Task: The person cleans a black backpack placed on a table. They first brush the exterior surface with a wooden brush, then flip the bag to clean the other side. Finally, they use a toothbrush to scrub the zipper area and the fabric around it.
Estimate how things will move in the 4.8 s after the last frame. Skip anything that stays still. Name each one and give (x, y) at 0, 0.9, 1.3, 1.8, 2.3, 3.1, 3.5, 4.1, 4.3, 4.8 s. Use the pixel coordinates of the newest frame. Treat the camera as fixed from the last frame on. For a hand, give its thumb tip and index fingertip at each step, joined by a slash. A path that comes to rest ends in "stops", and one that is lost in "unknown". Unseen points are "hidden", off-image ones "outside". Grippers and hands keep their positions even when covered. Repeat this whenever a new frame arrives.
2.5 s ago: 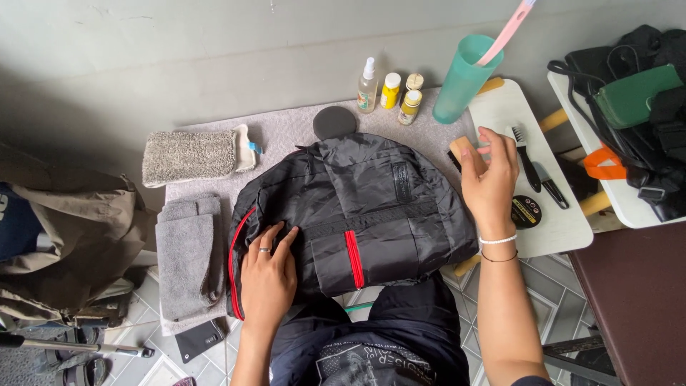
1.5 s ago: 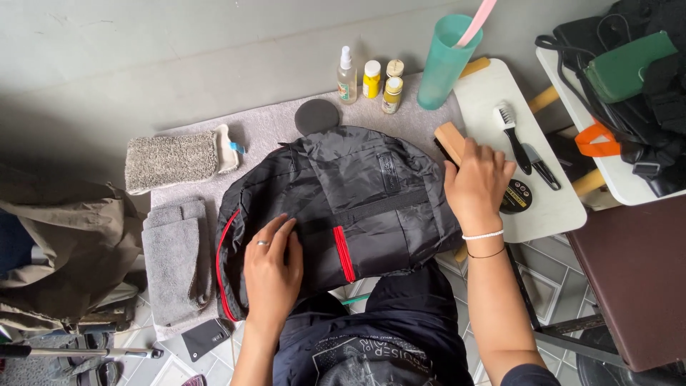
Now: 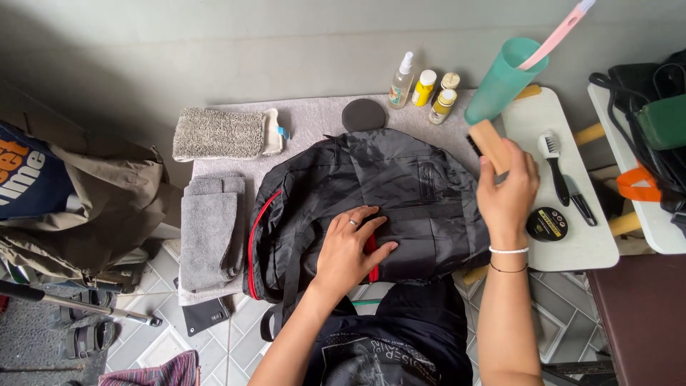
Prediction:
black backpack with red zippers: (367, 212) (367, 212) (367, 213) (367, 212) (373, 214) (355, 236) (354, 222) (361, 215) stops
wooden shoe brush: (488, 146) (524, 157) stops
left hand: (392, 243)/(384, 220) (396, 243)/(383, 218) (394, 242)/(383, 219) (327, 278)/(277, 248) (258, 304)/(235, 297) (201, 264)/(194, 257) (236, 220)/(218, 200) (338, 261)/(345, 247) (372, 266)/(364, 239) (344, 255)/(357, 239)
right hand: (486, 159)/(502, 141) (511, 173)/(535, 164) (465, 215)/(482, 204) (486, 224)/(487, 230) (489, 219)/(490, 223) (486, 258)/(491, 217) (490, 175)/(505, 159) (405, 236)/(402, 226) (407, 236)/(403, 226) (369, 269)/(367, 270)

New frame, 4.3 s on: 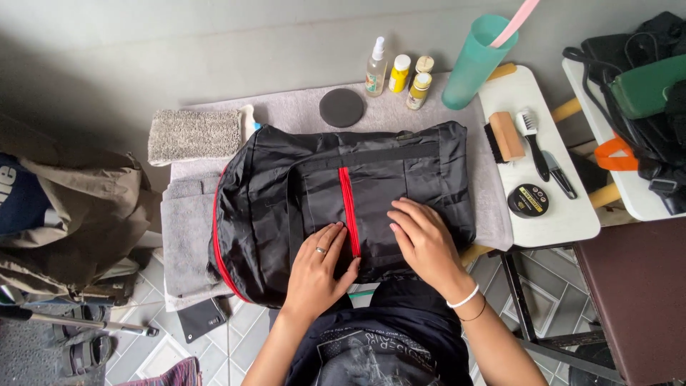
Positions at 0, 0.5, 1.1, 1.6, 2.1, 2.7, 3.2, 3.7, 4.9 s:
left hand: (358, 257)/(348, 231) (329, 248)/(341, 231) (331, 248)/(343, 233) (332, 248)/(344, 232) (332, 247)/(343, 232) (355, 258)/(348, 260) (373, 270)/(360, 258) (339, 222)/(340, 221) (315, 222)/(321, 230)
right hand: (391, 224)/(387, 214) (357, 260)/(355, 261) (353, 255)/(360, 260) (349, 259)/(351, 258) (358, 258)/(359, 263) (348, 246)/(356, 251) (354, 161)/(360, 163) (349, 213)/(373, 209) (396, 201)/(389, 210)

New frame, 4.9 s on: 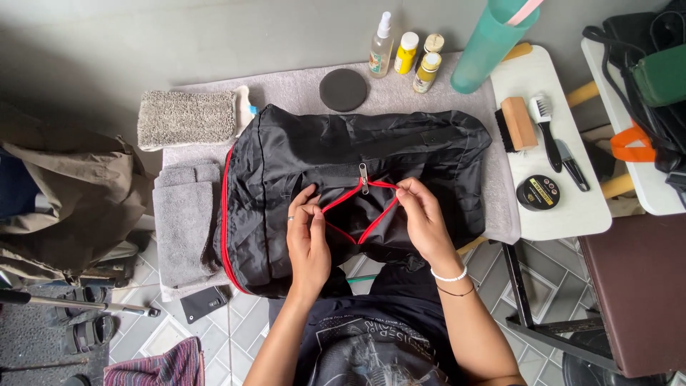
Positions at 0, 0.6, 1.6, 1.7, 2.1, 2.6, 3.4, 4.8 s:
black backpack with red zippers: (352, 191) (352, 192) (351, 194) (353, 196) (351, 194) (353, 194) (349, 192) (354, 212)
left hand: (316, 213)/(322, 221) (325, 215)/(327, 219) (355, 221)/(337, 198) (345, 210)/(340, 187) (334, 163)/(347, 146) (330, 164)/(352, 160) (331, 172)/(352, 154) (282, 298)/(257, 327)
right hand: (400, 191)/(393, 200) (394, 193)/(390, 202) (366, 201)/(366, 194) (363, 188)/(359, 172) (349, 180)/(351, 160) (354, 170)/(351, 167) (362, 293)/(366, 296) (464, 240)/(487, 236)

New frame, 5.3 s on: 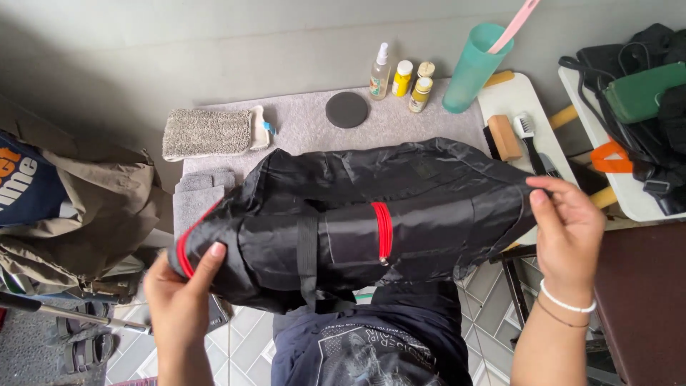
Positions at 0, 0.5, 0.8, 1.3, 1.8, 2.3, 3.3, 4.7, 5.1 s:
black backpack with red zippers: (359, 223) (349, 182) (383, 183) (367, 266) (354, 269) (360, 282) (373, 276) (414, 234) (412, 233)
left hand: (217, 249)/(209, 250) (166, 196)/(153, 175) (134, 281)/(112, 231) (333, 243)/(314, 240) (275, 249)/(261, 241) (296, 283)/(266, 262) (332, 307)/(333, 293) (286, 211)/(289, 214) (298, 227)/(301, 225)
right hand: (533, 193)/(531, 181) (528, 119)/(555, 97) (623, 49)/(661, 36) (386, 279)/(373, 134) (420, 232)/(411, 213) (464, 268)/(451, 246) (428, 264)/(439, 242) (472, 190)/(463, 193) (470, 190)/(460, 195)

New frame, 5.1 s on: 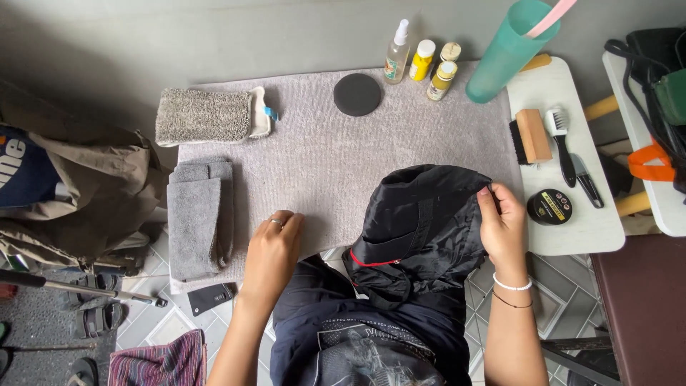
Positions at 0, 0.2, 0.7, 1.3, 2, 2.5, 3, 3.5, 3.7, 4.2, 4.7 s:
black backpack with red zippers: (420, 231) (418, 232) (418, 232) (396, 247) (373, 220) (373, 214) (370, 216) (377, 222) (379, 214) stops
left hand: (298, 223)/(301, 221) (297, 222)/(298, 221) (316, 244)/(322, 239) (341, 238)/(345, 242) (375, 205)/(345, 147) (342, 165)/(302, 135) (303, 188)/(303, 179) (340, 181)/(313, 141) (362, 190)/(331, 151) (365, 193)/(332, 149) (361, 192)/(332, 145)
right hand: (488, 189)/(476, 193) (486, 190)/(474, 195) (484, 190)/(473, 196) (462, 223)/(456, 223) (373, 186)/(381, 149) (397, 161)/(416, 131) (429, 193)/(439, 191) (383, 179)/(399, 141) (380, 178)/(403, 141) (384, 175)/(403, 138) (389, 174)/(405, 140)

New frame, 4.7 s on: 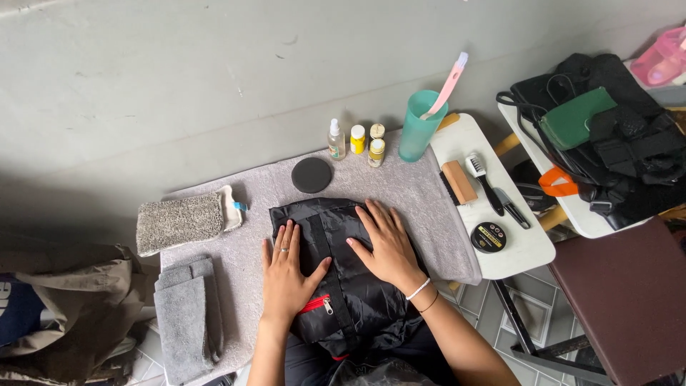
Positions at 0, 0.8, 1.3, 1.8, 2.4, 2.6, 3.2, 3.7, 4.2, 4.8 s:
clear toothbrush: hidden hidden hidden hidden hidden (430, 102) (462, 115) (458, 117) (450, 117) (452, 116)
left hand: (329, 260)/(297, 225) (365, 359)/(369, 359) (357, 301)/(345, 309) (324, 270)/(303, 247) (319, 268)/(303, 247) (317, 267)/(303, 247) (320, 267)/(304, 247) (323, 259)/(323, 234) (363, 261)/(345, 209) (319, 220)/(322, 216)
right hand: (349, 240)/(356, 208) (346, 241)/(356, 207) (346, 240)/(353, 208) (432, 112)/(421, 102) (425, 102)/(424, 96) (440, 82)/(432, 81) (494, 116)/(478, 103) (495, 129)/(488, 121) (472, 126)/(474, 133) (472, 129)/(474, 133)

